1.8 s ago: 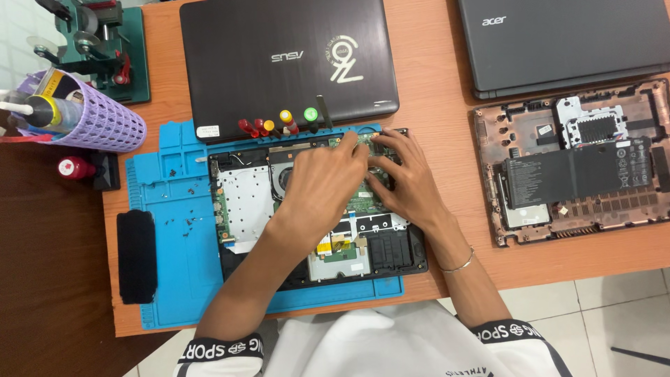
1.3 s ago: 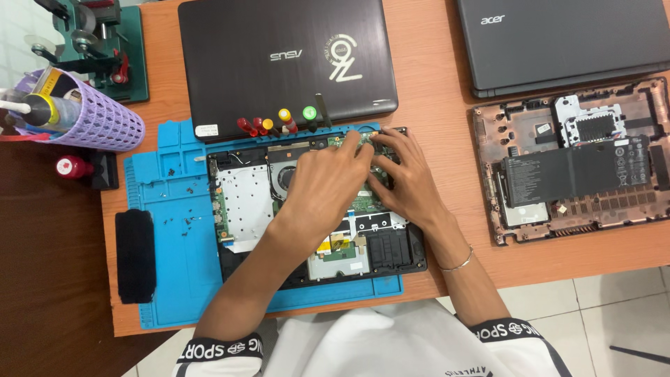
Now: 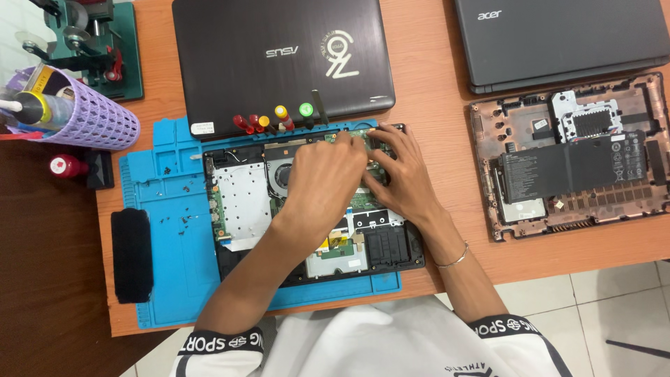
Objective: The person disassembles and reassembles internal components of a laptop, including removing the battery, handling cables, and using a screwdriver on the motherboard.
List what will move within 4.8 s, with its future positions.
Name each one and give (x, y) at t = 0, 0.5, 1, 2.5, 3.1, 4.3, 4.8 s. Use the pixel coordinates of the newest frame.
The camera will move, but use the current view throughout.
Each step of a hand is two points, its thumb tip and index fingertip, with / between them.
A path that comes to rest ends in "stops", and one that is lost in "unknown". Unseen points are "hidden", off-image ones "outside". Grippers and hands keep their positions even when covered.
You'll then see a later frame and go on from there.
lime-green precision screwdriver: hidden hidden hidden hidden hidden (213, 222) (137, 280)
tiny black screw: hidden hidden hidden hidden hidden (238, 210) (163, 251)
left hand: (341, 171)/(343, 150) (342, 169)/(345, 151) (336, 172)/(340, 153) (333, 168)/(336, 155) (338, 171)/(340, 155) (200, 239)/(205, 219) (125, 300)/(132, 278)
right hand: (362, 173)/(365, 157) (361, 174)/(365, 158) (360, 173)/(363, 160) (358, 172)/(364, 162) (358, 173)/(362, 160) (282, 210)/(271, 185) (204, 258)/(183, 234)

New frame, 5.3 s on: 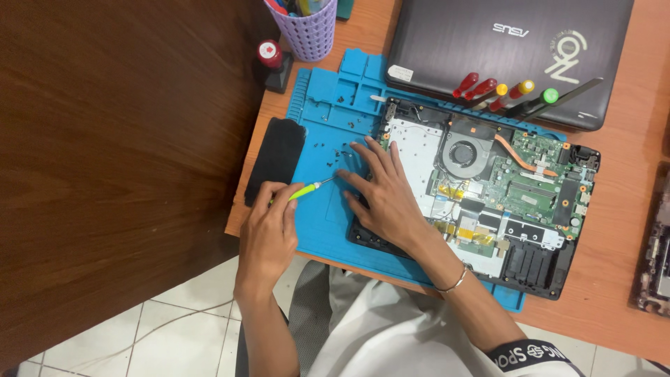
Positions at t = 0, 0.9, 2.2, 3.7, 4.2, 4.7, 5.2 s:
lime-green precision screwdriver: (307, 190) (307, 192) (565, 188) hidden hidden hidden hidden
left hand: (294, 202)/(301, 186) (294, 201)/(299, 191) (575, 194)/(565, 185) (616, 189)/(646, 178) (621, 190)/(632, 178) (620, 197)/(635, 187) (617, 188)/(617, 185)
right hand: (347, 196)/(340, 173) (355, 194)/(348, 167) (575, 215)/(593, 197) (583, 211)/(601, 193) (590, 211)/(602, 197) (594, 211)/(606, 192) (595, 212)/(600, 196)

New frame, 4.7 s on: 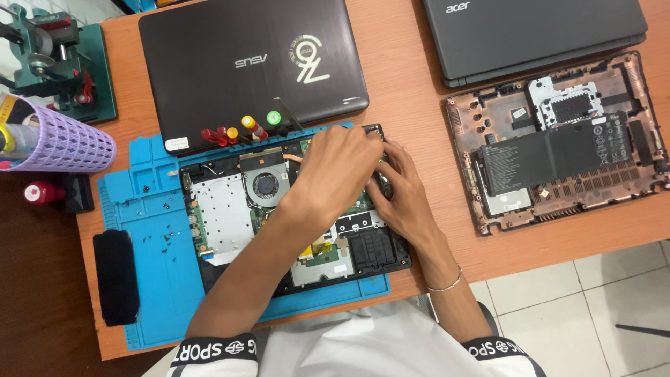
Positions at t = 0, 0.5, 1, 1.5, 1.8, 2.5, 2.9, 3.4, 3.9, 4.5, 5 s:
left hand: (360, 166)/(362, 154) (355, 160)/(353, 157) (355, 167)/(356, 158) (347, 164)/(356, 145) (356, 165)/(362, 143) (352, 170)/(360, 149) (347, 174)/(358, 149) (350, 166)/(350, 151) (349, 171)/(352, 153) (343, 172)/(350, 155) (340, 174)/(346, 155)

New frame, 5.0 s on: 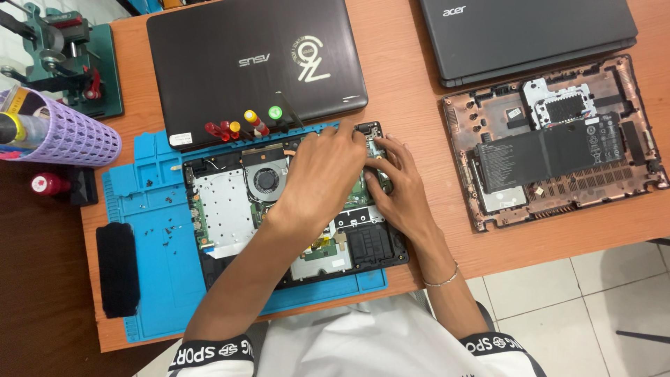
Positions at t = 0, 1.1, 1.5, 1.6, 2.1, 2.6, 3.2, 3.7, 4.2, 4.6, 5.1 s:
lime-green precision screwdriver: hidden (182, 256) (110, 313) (104, 316) (98, 312) (99, 309) (95, 306) (169, 248) (275, 163) hidden hidden
tiny black screw: hidden (208, 244) (136, 291) (130, 293) (124, 287) hidden hidden hidden hidden hidden hidden
left hand: (339, 170)/(346, 151) (181, 266)/(174, 256) (108, 322)/(105, 314) (103, 323)/(101, 315) (94, 320)/(96, 311) (96, 318)/(97, 309) (95, 313)/(94, 308) (180, 248)/(167, 244) (292, 165)/(280, 162) (321, 140)/(308, 139) (327, 134)/(312, 136)
right hand: (365, 176)/(361, 162) (254, 238)/(239, 221) (181, 280)/(160, 265) (174, 284)/(155, 268) (166, 284)/(149, 269) (167, 286)/(144, 275) (174, 276)/(149, 257) (262, 227)/(246, 203) (340, 181)/(340, 161) stops

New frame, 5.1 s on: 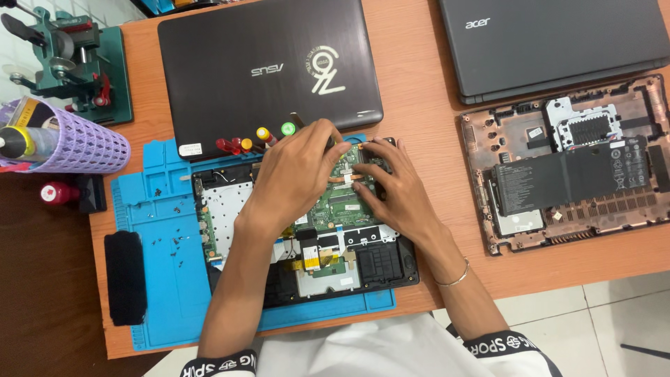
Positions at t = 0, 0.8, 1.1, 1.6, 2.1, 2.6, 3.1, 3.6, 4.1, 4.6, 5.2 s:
left hand: (347, 145)/(331, 146) (349, 150)/(334, 141) (344, 154)/(353, 138) (352, 165)/(357, 134) (352, 162)/(357, 138) (337, 156)/(341, 143) (335, 161)/(344, 141) (352, 163)/(361, 136) (345, 162)/(349, 144) (337, 170)/(343, 141) (335, 161)/(339, 144)

